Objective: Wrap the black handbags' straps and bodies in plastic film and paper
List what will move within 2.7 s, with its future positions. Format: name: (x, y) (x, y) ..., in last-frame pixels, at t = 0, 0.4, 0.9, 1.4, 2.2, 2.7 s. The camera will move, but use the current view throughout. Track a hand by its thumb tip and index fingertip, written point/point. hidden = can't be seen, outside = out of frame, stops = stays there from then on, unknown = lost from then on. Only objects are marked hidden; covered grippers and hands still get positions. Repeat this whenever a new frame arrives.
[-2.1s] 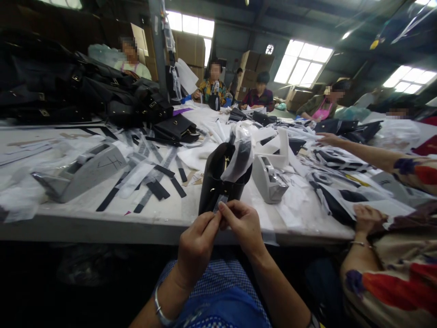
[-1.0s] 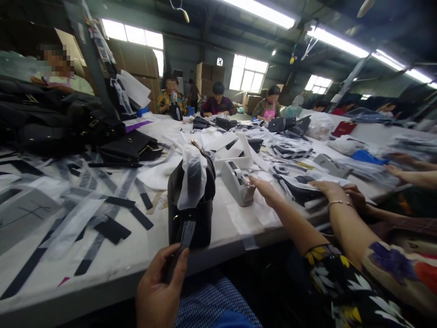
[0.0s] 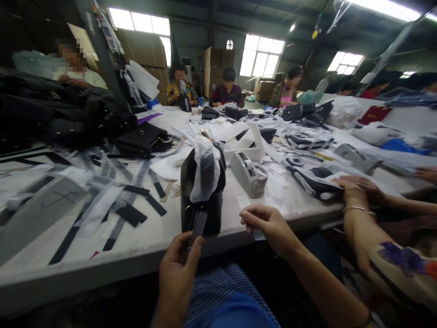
black handbag with wrapped handle: (203, 190) (203, 187) (202, 190) (200, 193) (200, 192) (205, 200)
clear plastic strap sleeve: (198, 228) (196, 231) (198, 234) (203, 235) (202, 229) (262, 253)
left hand: (202, 239)/(197, 236) (200, 243)/(199, 238) (196, 243)/(201, 253) (203, 242)/(206, 264) (199, 240)/(206, 253) (149, 215)/(151, 203)
right hand: (243, 214)/(241, 218) (197, 227)/(202, 237) (198, 234)/(195, 238) (196, 235)/(191, 236) (227, 200)/(217, 208) (190, 40)/(202, 74)

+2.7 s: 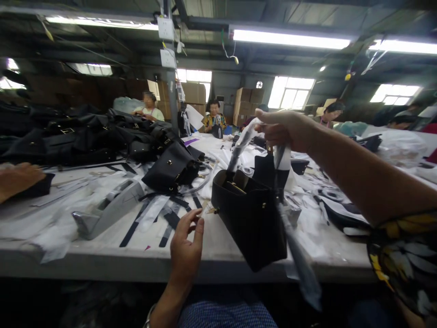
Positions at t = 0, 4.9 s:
left hand: (202, 220)/(201, 211) (221, 149)/(220, 148)

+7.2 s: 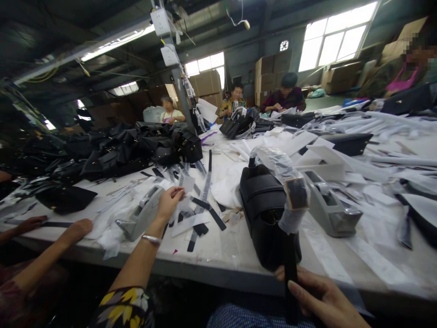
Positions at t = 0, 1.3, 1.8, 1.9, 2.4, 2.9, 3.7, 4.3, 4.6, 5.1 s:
black handbag with wrapped handle: (270, 214) (269, 213) (265, 212) (264, 211) (268, 201) (268, 206) (267, 211) (264, 212) stops
clear plastic strap sleeve: (186, 187) (253, 309) (258, 304) (261, 295) (282, 278) (279, 275) (271, 279) (270, 253) stops
left hand: (187, 189)/(186, 189) (260, 307)/(254, 298) (261, 292)/(259, 283) (265, 280)/(263, 273) (279, 242)/(277, 239) (277, 255)/(273, 249) (263, 277)/(267, 265) (277, 269)/(268, 259) stops
right hand: (285, 283)/(277, 284) (276, 270)/(269, 264) (271, 272)/(264, 270) (277, 268)/(271, 274) (284, 241)/(286, 248) (281, 237)/(285, 255) (277, 242)/(285, 266) (339, 202)/(339, 204) (349, 193)/(341, 201) (355, 233)/(354, 238)

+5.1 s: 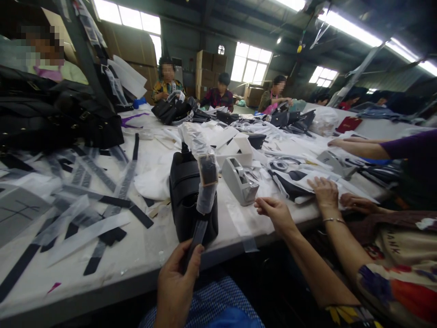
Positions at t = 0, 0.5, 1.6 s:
clear plastic strap sleeve: (197, 237) (197, 241) (205, 242)
left hand: (203, 247)/(198, 242) (203, 248)/(204, 245) (210, 253)/(213, 262)
right hand: (255, 200)/(254, 203) (199, 237)/(204, 249) (195, 248)/(192, 247)

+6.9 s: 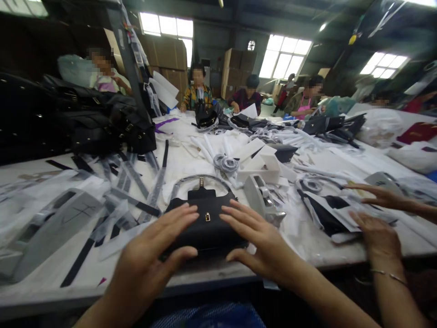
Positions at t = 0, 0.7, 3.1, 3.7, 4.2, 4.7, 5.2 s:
white paper sheet: hidden hidden (205, 202) (197, 224) (200, 221) stops
left hand: (196, 250)/(198, 219) (186, 249)/(208, 243) (189, 253)/(210, 243) (192, 262)/(205, 251) (190, 260)/(207, 246) (204, 232)/(209, 218) (200, 235)/(204, 221)
right hand: (229, 252)/(222, 213) (222, 248)/(208, 237) (204, 226)/(204, 222) (202, 257)/(191, 241) (206, 246)/(195, 236) (210, 240)/(199, 229) (214, 233)/(205, 225)

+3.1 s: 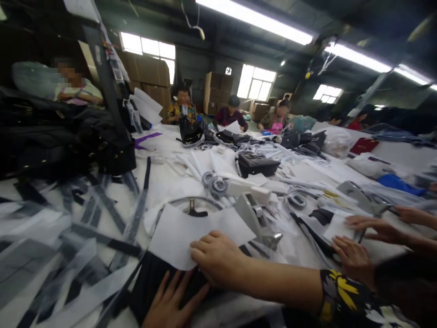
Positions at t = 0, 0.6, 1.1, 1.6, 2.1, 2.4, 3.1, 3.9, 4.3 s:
black handbag with wrapped handle: (179, 273) (191, 264) (193, 263) stops
white paper sheet: (198, 235) (190, 266) (192, 261) (196, 256) (195, 258) (195, 259) (197, 260) (195, 254) (195, 244)
left hand: (179, 309)/(207, 289) (184, 322)/(199, 300) (182, 320)/(202, 294) (199, 277)/(204, 256) (193, 280)/(197, 260) (194, 282)/(197, 261) (194, 290)/(199, 260) (178, 274)/(184, 256) (185, 246)/(183, 238)
right hand: (198, 269)/(198, 264) (198, 315)/(183, 293) (202, 296)/(187, 283) (206, 286)/(192, 273) (210, 273)/(199, 264) (211, 275)/(200, 268) (218, 278)/(198, 263) (217, 263)/(206, 244) (210, 236)/(206, 233)

